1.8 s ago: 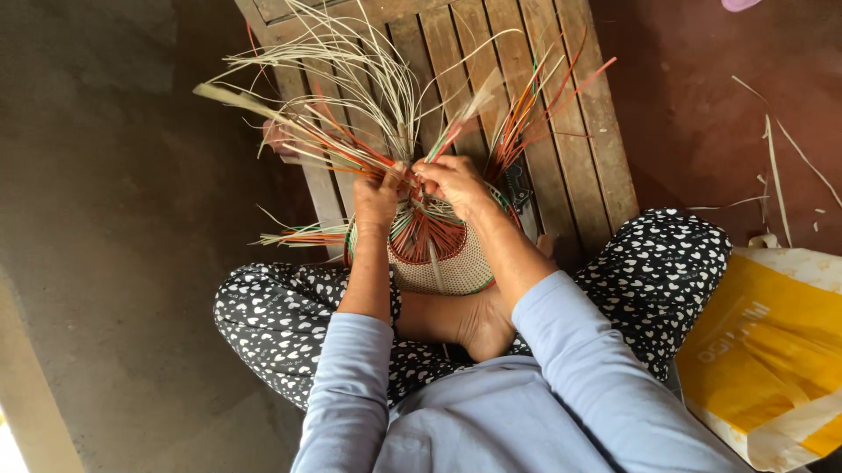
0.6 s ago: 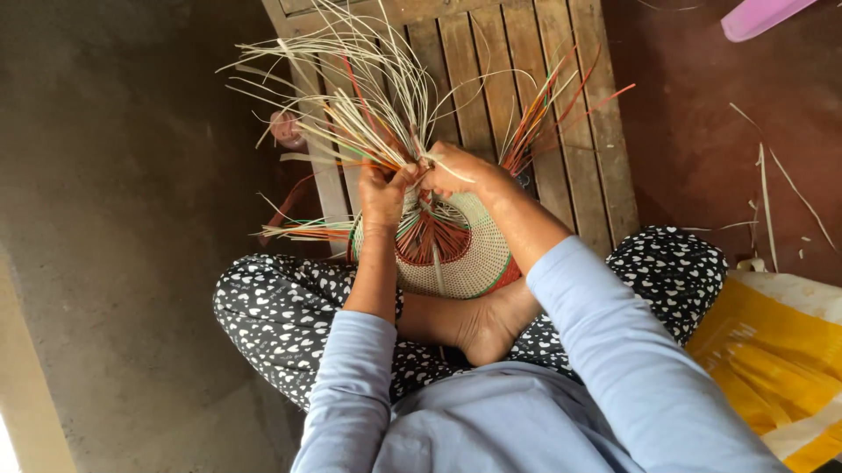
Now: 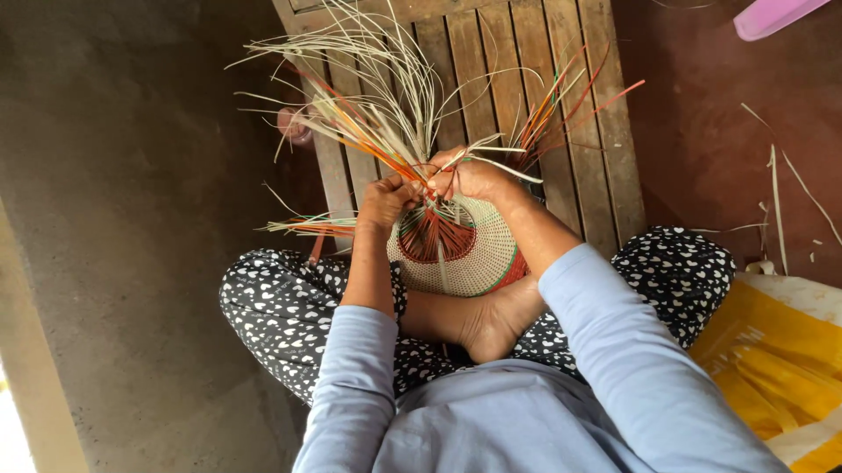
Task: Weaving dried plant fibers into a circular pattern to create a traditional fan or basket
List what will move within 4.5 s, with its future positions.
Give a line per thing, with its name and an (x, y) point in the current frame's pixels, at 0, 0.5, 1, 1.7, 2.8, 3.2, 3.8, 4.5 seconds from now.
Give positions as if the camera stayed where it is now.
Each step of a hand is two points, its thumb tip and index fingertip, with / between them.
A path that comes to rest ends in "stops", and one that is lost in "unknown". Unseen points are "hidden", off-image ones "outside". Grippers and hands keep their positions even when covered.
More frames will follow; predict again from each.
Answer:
left hand: (423, 184)/(419, 188) (416, 182)/(415, 182) (430, 156)/(425, 162) (426, 186)/(417, 168) (442, 178)/(435, 179) (439, 178)/(432, 174) (426, 169)/(422, 172) (430, 167)/(425, 170)
right hand: (424, 186)/(425, 181) (421, 180)/(423, 173) (409, 188)/(411, 174) (428, 168)/(430, 166) (432, 170)/(429, 167) (434, 160)/(435, 159) (436, 170)/(435, 176) (434, 168)/(435, 170)

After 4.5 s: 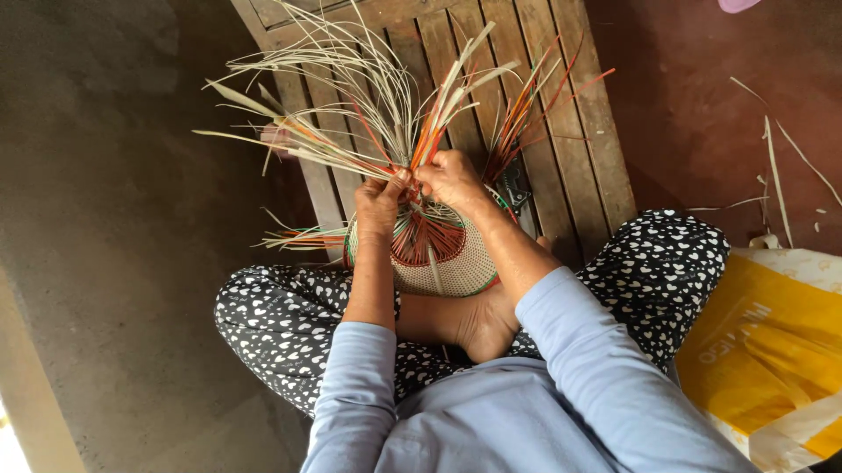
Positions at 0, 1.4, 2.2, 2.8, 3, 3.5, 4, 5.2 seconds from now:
round woven fiber fan with loose strands: (428, 230) (428, 232) (433, 227) (466, 273) (461, 286) (470, 289) (454, 241) (456, 243)
left hand: (409, 172)/(405, 175) (409, 174)/(396, 178) (406, 159)/(394, 153) (435, 202)/(428, 209) (424, 238)/(418, 241) (433, 256)/(424, 258) (400, 187)/(387, 198) (397, 180)/(394, 155)
right hand: (412, 172)/(414, 174) (408, 183)/(420, 176) (423, 164)/(426, 173) (439, 197)/(444, 198) (434, 217)/(447, 208) (422, 141)/(438, 161) (441, 105)/(442, 117) (390, 213)/(386, 219)

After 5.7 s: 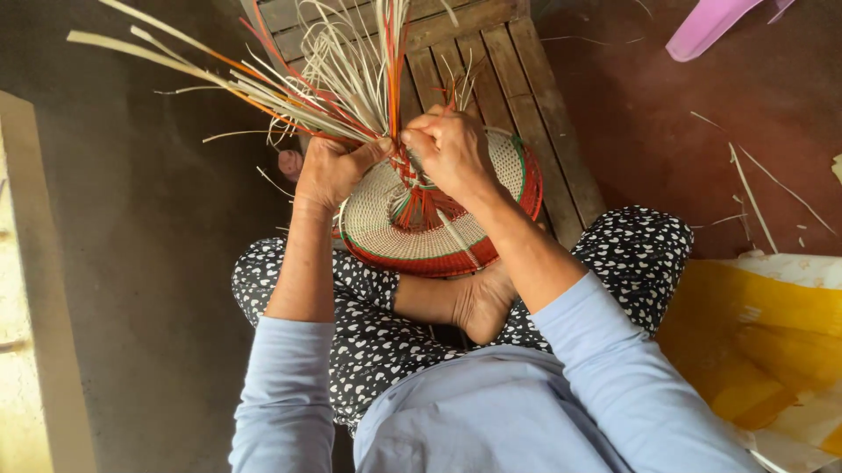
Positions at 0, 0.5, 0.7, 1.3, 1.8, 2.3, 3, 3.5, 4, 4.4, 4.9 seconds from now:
round woven fiber fan with loose strands: (435, 200) (433, 198) (434, 195) (409, 169) (426, 194) (435, 220) (426, 177) (438, 198) (456, 223) (455, 229) (450, 243)
left hand: (390, 148)/(385, 145) (395, 137)/(387, 138) (394, 140)/(385, 139) (336, 138)/(326, 134) (325, 160)/(335, 161) (352, 180)/(349, 180) (358, 128)/(345, 121) (398, 147)/(393, 134) (427, 168)/(416, 157) (432, 172)/(388, 138) (418, 203)/(398, 168)
right hand: (403, 131)/(404, 144) (420, 150)/(425, 143) (430, 179)/(428, 175) (473, 148)/(496, 130) (512, 241)/(498, 221) (551, 277)/(487, 283) (500, 250)/(463, 242) (470, 265)/(462, 257) (467, 267)/(480, 279) (459, 280)/(469, 280) (467, 186)/(461, 182)

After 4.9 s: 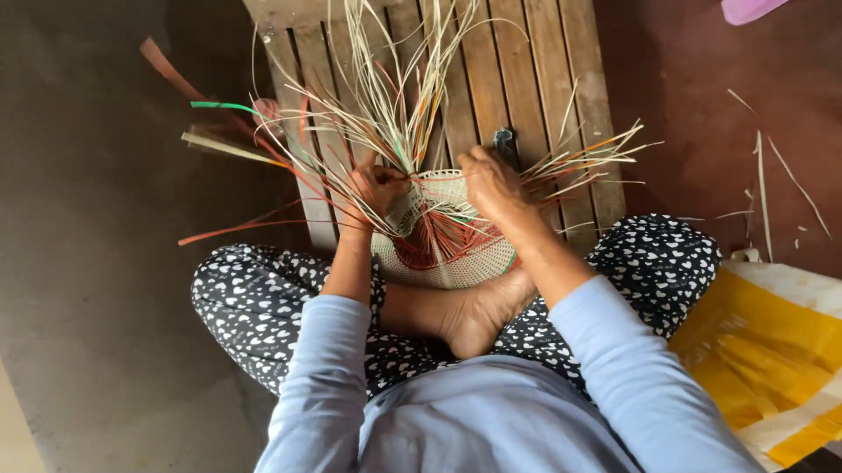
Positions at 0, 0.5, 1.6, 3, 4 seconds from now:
round woven fiber fan with loose strands: (442, 230) (441, 225) (448, 219) (428, 217) (430, 218)
black-handled knife: (507, 150) (491, 145) (449, 147) (427, 146) (427, 146)
left hand: (409, 184)/(388, 142) (401, 180)/(384, 148) (405, 173)/(393, 148) (388, 252)/(390, 241) (364, 236)/(386, 232)
right hand: (467, 173)/(460, 167) (481, 160)/(495, 154) (455, 153)/(450, 144) (416, 189)/(399, 187) (426, 216)/(429, 221)

